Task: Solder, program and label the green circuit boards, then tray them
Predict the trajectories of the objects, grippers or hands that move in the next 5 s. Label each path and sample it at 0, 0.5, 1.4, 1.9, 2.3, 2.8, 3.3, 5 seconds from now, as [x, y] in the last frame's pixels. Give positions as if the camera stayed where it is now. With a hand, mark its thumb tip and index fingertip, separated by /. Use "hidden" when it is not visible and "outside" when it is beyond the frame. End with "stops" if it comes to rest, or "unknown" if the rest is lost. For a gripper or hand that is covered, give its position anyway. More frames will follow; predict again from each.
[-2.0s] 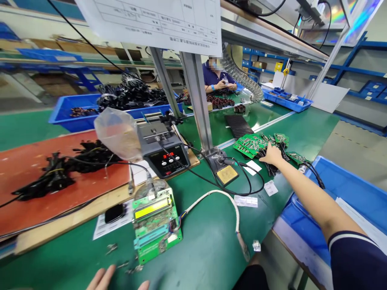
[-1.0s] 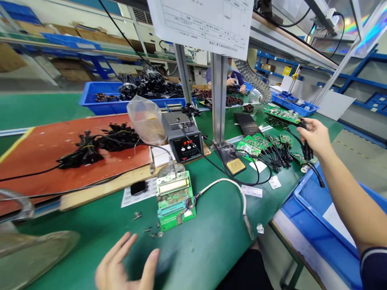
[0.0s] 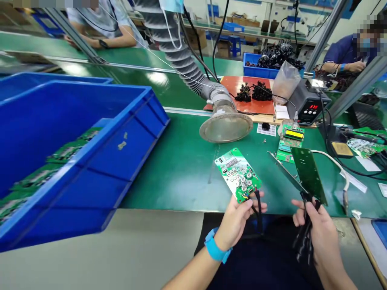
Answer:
green circuit board with black cables: [238, 173] [244, 175] [257, 184] [245, 177] [239, 173] [240, 170] stops
green circuit board with black cables: [285, 172] [287, 180] [283, 186] [276, 186] [276, 186] [276, 186] [275, 188] [276, 180]
green circuit board with black cables: [308, 173] [319, 177] [309, 186] [304, 184] [305, 180] [303, 177] stops
left hand: [253, 200]/[254, 190] [256, 205]/[258, 196] [256, 203]/[264, 202] unknown
right hand: [307, 202]/[301, 203] [309, 207]/[300, 210] [305, 216]/[293, 222] [306, 208]/[296, 212] [312, 206]/[316, 206] [296, 192]/[294, 187] [269, 178]/[270, 181] [354, 209]/[352, 209]

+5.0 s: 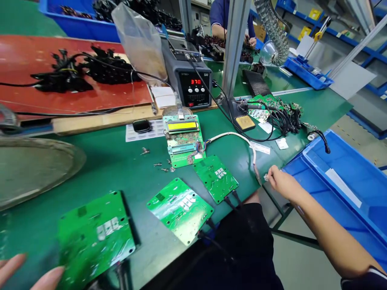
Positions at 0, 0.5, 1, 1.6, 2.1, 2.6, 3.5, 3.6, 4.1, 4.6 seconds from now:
white barcode label sheet: [282, 143] [281, 144] [233, 213] [159, 275] [135, 263] [131, 254] outside outside outside outside
right hand: [269, 178]/[268, 177] [278, 144]/[282, 141] [240, 208]/[246, 181] [173, 261]/[180, 257] [211, 161]/[214, 163] [207, 166]/[210, 166] [144, 262]/[132, 276] [143, 263]/[132, 279] [145, 266]/[125, 283] [167, 191]/[179, 195]

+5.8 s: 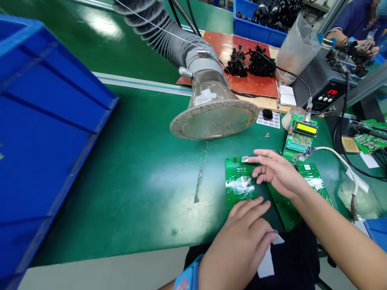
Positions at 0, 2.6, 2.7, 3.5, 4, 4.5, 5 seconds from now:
green circuit board with black cables: hidden outside outside [336, 178] [336, 178] [336, 178] [334, 174]
white barcode label sheet: [267, 258] hidden hidden [342, 218] [351, 221] [346, 217] [340, 206]
small barcode sticker: hidden hidden hidden hidden hidden [348, 166] [333, 170]
right hand: [257, 157]/[256, 153] outside outside [355, 208]/[348, 201] [357, 208]/[353, 205] [351, 166]/[352, 169] [334, 166]/[335, 170]

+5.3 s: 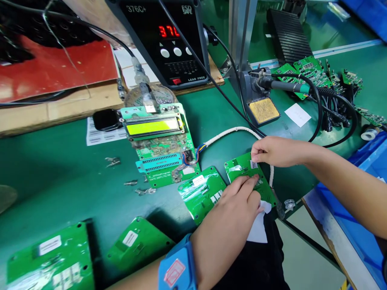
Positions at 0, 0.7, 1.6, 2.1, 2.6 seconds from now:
white barcode label sheet: [259, 224] [260, 219] [262, 217] stops
left hand: [260, 207]/[255, 207] [261, 204]/[254, 202] [261, 200]/[254, 197] [260, 201]/[252, 199] [260, 200]/[254, 195]

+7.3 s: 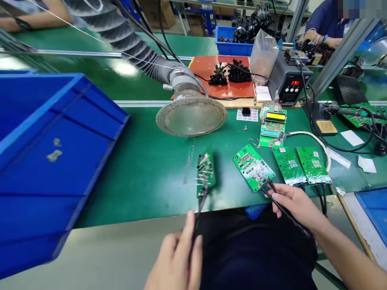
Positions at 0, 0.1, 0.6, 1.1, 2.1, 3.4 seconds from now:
green circuit board with black cables: hidden [215, 175] [209, 181] [205, 204] [214, 190] [211, 185]
green circuit board with black cables: [254, 167] [249, 168] [239, 165] [222, 163] [220, 160] [225, 157]
green circuit board with black cables: [289, 165] [289, 165] [289, 165] [289, 165] [289, 165] [303, 148]
green circuit board with black cables: [313, 164] [313, 164] [313, 164] [313, 164] [313, 163] [307, 176]
right hand: [271, 194]/[264, 190] [268, 193]/[262, 183] [264, 184]/[258, 170] [253, 174]/[246, 167] [296, 194]/[308, 177] [346, 170]/[331, 167]

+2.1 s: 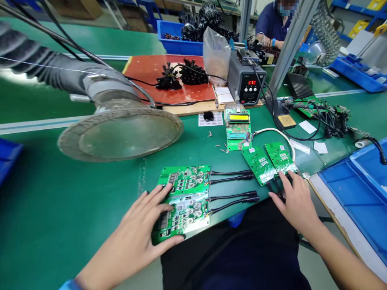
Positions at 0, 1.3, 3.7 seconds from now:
green circuit board with black cables: [183, 216] [175, 213] [175, 213]
green circuit board with black cables: [184, 180] [188, 176] [176, 183]
green circuit board with black cables: [259, 164] [270, 146] [245, 149]
green circuit board with black cables: [281, 158] [279, 171] [250, 165]
left hand: [182, 236]/[174, 212] [268, 189]/[267, 165] [172, 200]/[178, 180]
right hand: [272, 192]/[279, 173] [307, 158]/[297, 158] unknown

